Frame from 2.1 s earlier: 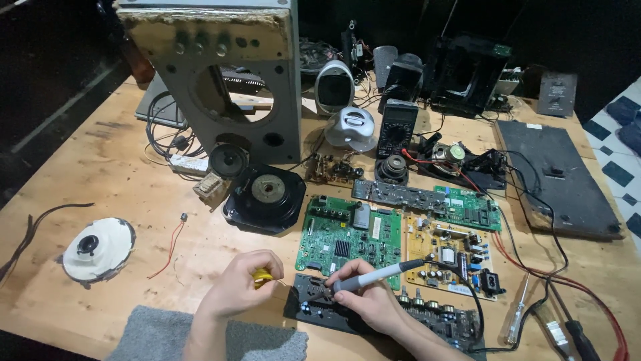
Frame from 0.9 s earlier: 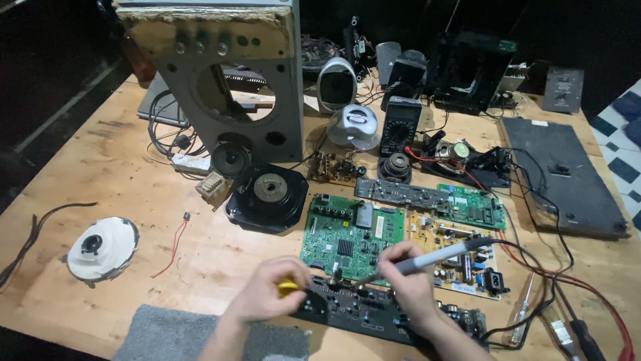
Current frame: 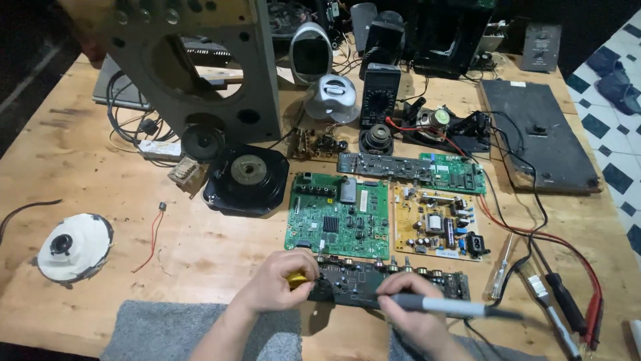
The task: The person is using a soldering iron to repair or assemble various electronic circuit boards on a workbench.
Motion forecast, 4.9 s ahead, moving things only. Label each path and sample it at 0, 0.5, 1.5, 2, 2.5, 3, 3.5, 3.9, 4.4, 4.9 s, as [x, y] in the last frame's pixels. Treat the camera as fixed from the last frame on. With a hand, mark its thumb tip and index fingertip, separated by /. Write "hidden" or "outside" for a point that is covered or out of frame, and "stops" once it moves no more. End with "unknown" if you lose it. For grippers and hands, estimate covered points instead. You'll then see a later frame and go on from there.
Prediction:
grey soldering iron: [436, 305] [426, 314] [452, 306] [447, 309] [446, 308] [443, 304] [446, 306] [448, 308] [448, 306] [491, 311]
yellow solder wire spool: [296, 280] [298, 280] [317, 297] [316, 306] [316, 306] [311, 296] [311, 295] [316, 304] [318, 306] [345, 314]
left hand: [309, 283]/[307, 285] [312, 282]/[308, 285] [328, 294]/[330, 298] [330, 303]/[328, 301] [329, 301]/[328, 300] [324, 294]/[323, 294] [323, 294]/[323, 295] [329, 301]/[328, 301] [334, 301]/[330, 301] [358, 310]/[356, 309]
right hand: [381, 299]/[385, 297] [371, 299]/[378, 301] [406, 292]/[402, 297] [401, 293]/[398, 300] [399, 292]/[396, 295] [394, 290]/[393, 291] [396, 290]/[395, 293] [399, 290]/[397, 296] [398, 292]/[398, 297] [443, 293]/[437, 298]

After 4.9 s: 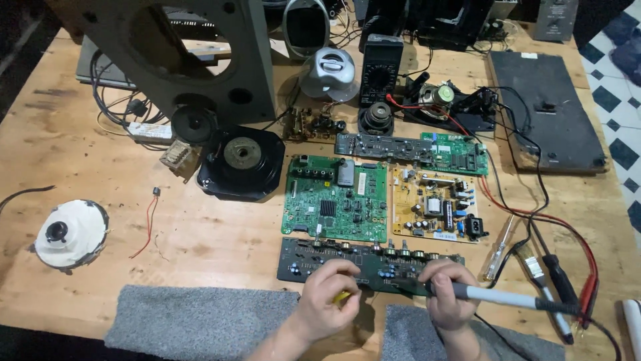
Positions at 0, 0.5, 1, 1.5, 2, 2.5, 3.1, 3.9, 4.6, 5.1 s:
grey soldering iron: [486, 295] [466, 306] [462, 307] [471, 308] [486, 310] [460, 311] [468, 302] [476, 297] [500, 294] [468, 302]
yellow solder wire spool: [342, 297] [329, 293] [335, 297] [339, 299] [335, 288] [372, 301] [395, 313] [379, 309] [329, 266] [329, 268]
left hand: [354, 293]/[352, 292] [343, 290]/[343, 291] [350, 294]/[349, 295] [354, 292]/[351, 293] [351, 283]/[349, 280] [384, 292]/[374, 285] [397, 304]/[390, 285] [376, 297]/[384, 288] [336, 258]/[340, 258] [339, 263]/[342, 265]
right hand: [439, 276]/[433, 281] [426, 284]/[416, 290] [421, 286]/[414, 291] [429, 284]/[422, 290] [447, 285]/[435, 287] [419, 314]/[413, 281] [419, 293]/[416, 295] [427, 286]/[423, 293] [487, 276]/[453, 275] [427, 275]/[416, 276]

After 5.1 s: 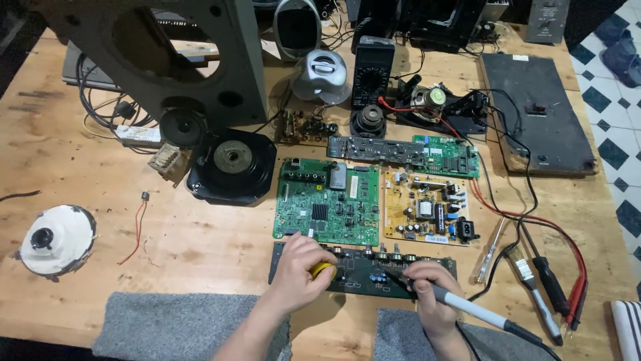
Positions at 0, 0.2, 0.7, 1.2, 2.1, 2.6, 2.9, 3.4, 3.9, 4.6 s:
grey soldering iron: [461, 304] [454, 306] [454, 305] [448, 308] [470, 305] [460, 304] [463, 304] [466, 304] stops
yellow solder wire spool: [322, 271] [323, 270] [322, 270] [324, 269] [329, 275] [332, 277] [331, 277] [333, 275] [335, 280] [336, 280]
left hand: [332, 265]/[335, 268] [333, 265]/[335, 268] [333, 264]/[335, 267] [332, 264]/[334, 265] [337, 268]/[339, 272] [339, 272]/[342, 274] [338, 270]/[341, 273] [340, 267]/[342, 272] [345, 274]/[347, 278] [347, 273]/[349, 277]
right hand: [419, 277]/[409, 278] [412, 279]/[404, 279] [411, 278]/[403, 279] [405, 280]/[400, 280] [431, 276]/[417, 278] [420, 277]/[408, 279] [425, 277]/[413, 278] stops

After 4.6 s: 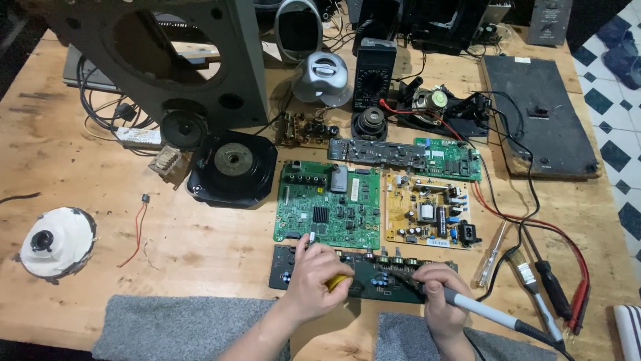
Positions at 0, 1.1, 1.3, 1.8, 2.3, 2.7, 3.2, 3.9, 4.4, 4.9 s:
grey soldering iron: [472, 305] [472, 304] [474, 304] [478, 305] [476, 304] [482, 304] [482, 302] stops
yellow solder wire spool: [338, 283] [342, 281] [343, 281] [344, 282] [345, 282] [344, 281] [351, 274] stops
left hand: [348, 276]/[350, 280] [352, 276]/[353, 277] [352, 276]/[354, 278] [356, 279]/[357, 277] [355, 278]/[355, 277] [354, 277]/[355, 277] [362, 272]/[364, 273] stops
right hand: [432, 278]/[418, 280] [429, 273]/[419, 277] [433, 275]/[421, 276] [436, 274]/[424, 279] [433, 273]/[423, 278] [440, 273]/[429, 277] [439, 273]/[426, 277] [440, 272]/[429, 275] stops

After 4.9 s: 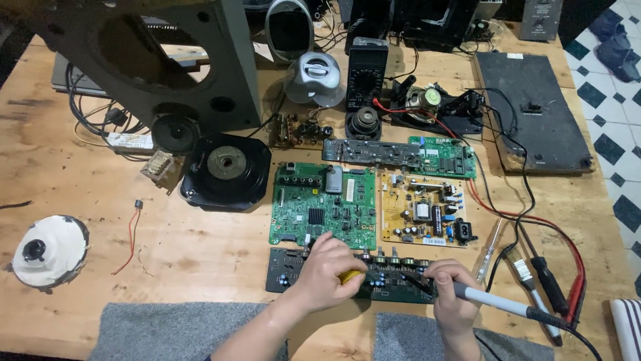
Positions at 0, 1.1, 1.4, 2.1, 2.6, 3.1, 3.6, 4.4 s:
grey soldering iron: [482, 297] [480, 318] [490, 314] [492, 309] [517, 293] [497, 294] [482, 298] [495, 297]
yellow solder wire spool: [352, 277] [373, 300] [371, 304] [363, 298] [348, 277] stops
left hand: [361, 273]/[365, 272] [378, 292]/[384, 286] [377, 294]/[382, 290] [370, 289]/[376, 284] [357, 271]/[361, 268] [362, 275]/[365, 272] stops
right hand: [440, 269]/[428, 274] [420, 294]/[420, 294] [438, 289]/[433, 292] [432, 292]/[430, 294] [496, 269]/[474, 265] [462, 273]/[445, 268] [442, 274]/[432, 271] [457, 271]/[445, 269]

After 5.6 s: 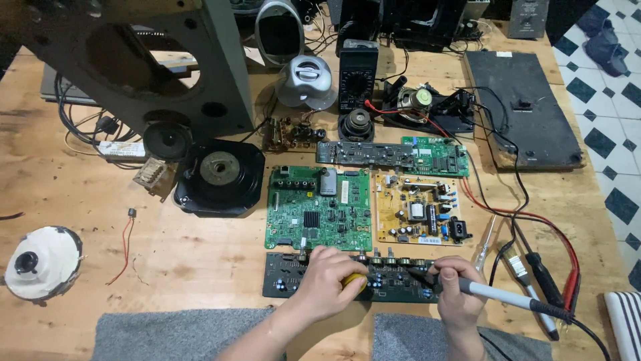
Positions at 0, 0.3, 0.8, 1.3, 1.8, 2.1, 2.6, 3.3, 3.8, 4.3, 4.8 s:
grey soldering iron: [487, 291] [489, 290] [489, 290] [490, 289] [475, 297] [478, 306] [464, 309] [467, 307] [464, 307] [471, 305] [475, 305]
yellow solder wire spool: [355, 283] [357, 284] [357, 283] [349, 279] [339, 285] [338, 289] hidden hidden hidden hidden hidden
left hand: [364, 275]/[367, 275] [366, 277]/[370, 278] [367, 278]/[370, 278] [358, 273]/[362, 275] [346, 278]/[351, 283] [342, 284]/[348, 287] [355, 309]/[355, 309] [358, 310]/[359, 311] [357, 308]/[354, 312] [357, 307]/[358, 310] [358, 306]/[359, 308]
right hand: [445, 265]/[437, 265] [449, 264]/[438, 267] [447, 265]/[437, 267] [450, 269]/[438, 270] [435, 277]/[423, 277] [439, 285]/[424, 281] [424, 289]/[411, 286] [427, 289]/[414, 286] [423, 290]/[410, 285] [432, 288]/[417, 283] [435, 289]/[420, 285]

